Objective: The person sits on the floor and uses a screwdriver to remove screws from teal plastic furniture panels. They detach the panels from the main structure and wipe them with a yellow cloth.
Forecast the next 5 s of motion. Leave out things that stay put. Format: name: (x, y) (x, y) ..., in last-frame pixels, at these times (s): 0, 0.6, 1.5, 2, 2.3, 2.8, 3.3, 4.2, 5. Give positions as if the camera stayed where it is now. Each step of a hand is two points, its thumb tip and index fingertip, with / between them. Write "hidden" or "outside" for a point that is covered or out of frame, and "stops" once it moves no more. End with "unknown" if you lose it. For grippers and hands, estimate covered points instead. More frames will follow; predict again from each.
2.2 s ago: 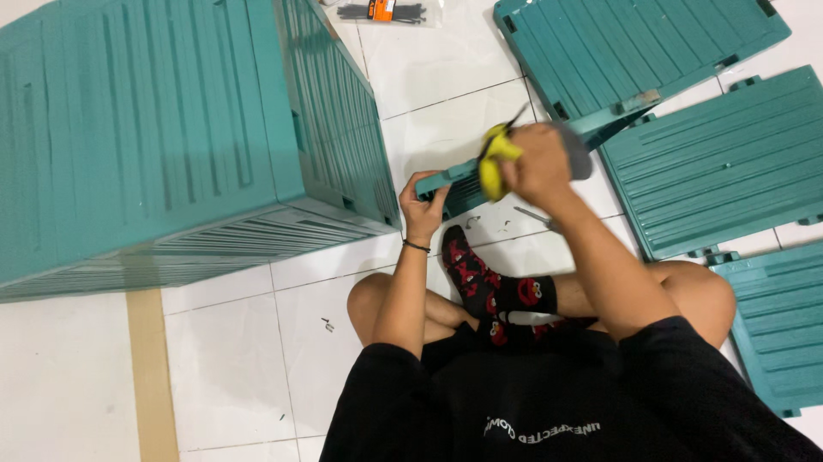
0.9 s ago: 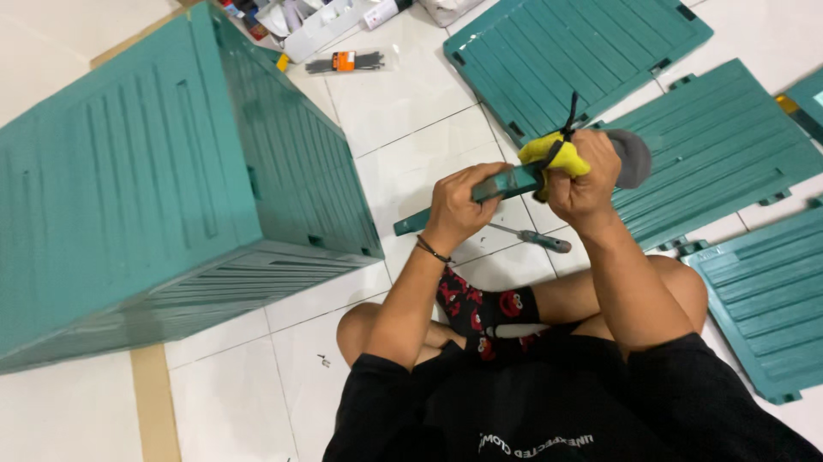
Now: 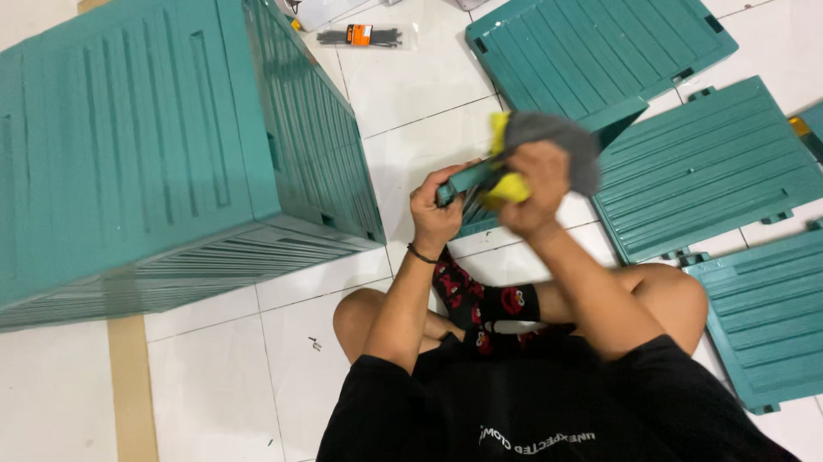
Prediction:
yellow and grey cloth: (540, 154) (627, 100) (624, 161) (540, 189) (561, 167) (546, 157) (589, 168) (529, 214) (565, 223)
teal ribbed panel with tabs: (495, 186) (515, 168) (435, 180) (476, 167) (490, 176) (484, 179) (471, 180) (478, 157) (730, 239)
left hand: (458, 188)/(458, 169) (449, 171)/(445, 159) (510, 184)/(522, 168) (498, 197)/(512, 184) (468, 197)/(475, 193) (426, 208)/(427, 200) (397, 202)/(394, 195) (392, 194)/(391, 190) (578, 275)/(585, 249)
right hand: (510, 179)/(516, 159) (657, 86)/(645, 75) (666, 168)/(651, 146) (556, 202)/(540, 178) (556, 165)/(557, 151) (531, 158)/(527, 142) (626, 171)/(626, 155) (545, 204)/(552, 198) (757, 314)/(774, 290)

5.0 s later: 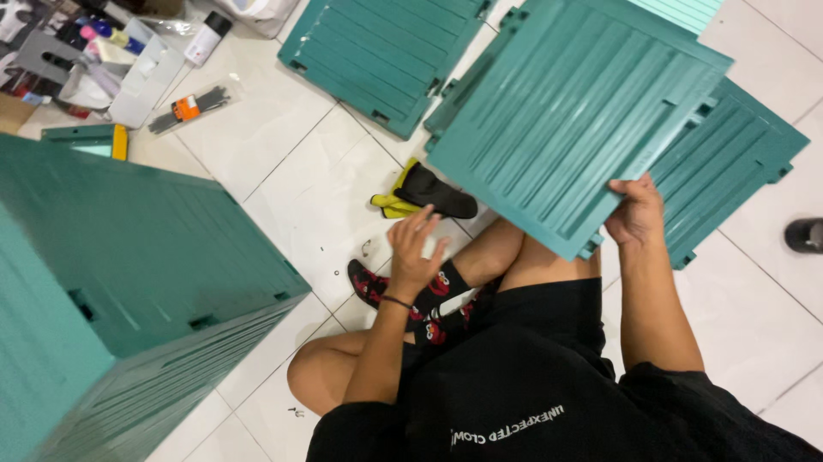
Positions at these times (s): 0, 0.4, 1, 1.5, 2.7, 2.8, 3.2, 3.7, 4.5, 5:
yellow and grey cloth: (423, 194) (423, 194) (423, 194) (423, 194) (471, 123) (473, 121) (480, 126) (358, 175) (340, 172) (228, 244)
teal ribbed panel with tabs: (579, 118) (695, 136) (693, 153) (683, 159) stops
teal ribbed panel with slots: (383, 45) (383, 45) (383, 45) (383, 45) outside outside (368, 13) (237, 103) (322, 78) (254, 154)
left hand: (448, 239)/(437, 215) (408, 242)/(402, 227) (411, 246)/(407, 233) (403, 244)/(395, 231) (405, 88)/(385, 114) (406, 87)/(392, 108) (361, 105)/(347, 103) (322, 219)/(298, 218) (316, 215)/(272, 196) (240, 219)/(227, 198)
right hand: (614, 186)/(619, 155) (720, 192)/(727, 187) (730, 195)/(736, 184) (707, 170)/(747, 148) (508, 110)/(501, 112) (510, 106)/(501, 106) (514, 110)/(504, 113) (401, 152)/(389, 143) (342, 206)/(358, 164) (299, 258)/(280, 231)

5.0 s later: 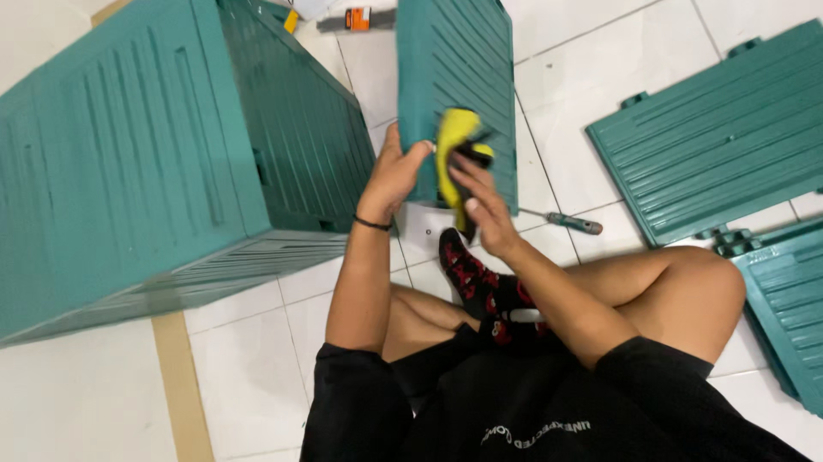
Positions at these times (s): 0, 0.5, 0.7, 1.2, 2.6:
yellow and grey cloth: (462, 157) (534, 160) (438, 155) (497, 156) (508, 181)
teal ribbed panel with slots: (457, 90) (442, 112) (438, 108) (433, 117) (450, 128)
left hand: (427, 141)/(419, 117) (400, 170)/(395, 161) (399, 168)/(396, 161) (398, 169)/(392, 162) (414, 202)/(418, 202)
right hand: (461, 201)/(454, 169) (513, 185)/(518, 162) (455, 209)/(447, 185) (491, 187)/(488, 169) (511, 209)/(502, 206)

